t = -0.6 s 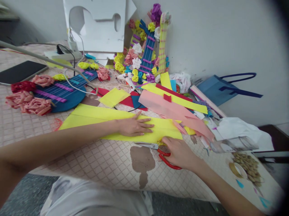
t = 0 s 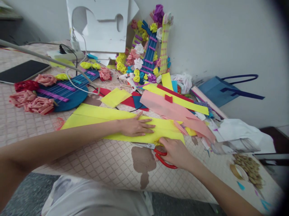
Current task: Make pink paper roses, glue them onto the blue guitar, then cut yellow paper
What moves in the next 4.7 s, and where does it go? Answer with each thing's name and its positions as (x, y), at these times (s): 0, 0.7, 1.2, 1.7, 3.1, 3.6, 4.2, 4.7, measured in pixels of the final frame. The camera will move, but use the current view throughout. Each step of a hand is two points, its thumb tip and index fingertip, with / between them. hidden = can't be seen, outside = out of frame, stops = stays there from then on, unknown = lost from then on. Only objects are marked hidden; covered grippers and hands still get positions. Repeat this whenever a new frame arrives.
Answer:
large yellow paper sheet: (125, 124) (126, 124) (130, 125) (136, 126) (138, 126) stops
left hand: (145, 135)/(155, 134) (146, 135)/(154, 134) (149, 136)/(157, 135) (152, 134)/(160, 133) (134, 133)/(145, 132) stops

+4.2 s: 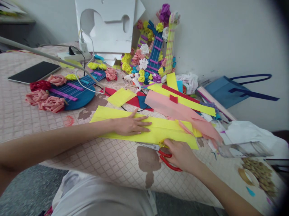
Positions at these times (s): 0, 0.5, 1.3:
red-handled scissors: (160, 151) (157, 150) (153, 149)
right hand: (160, 156)/(165, 149) (156, 157)/(161, 147) (152, 156)/(158, 146)

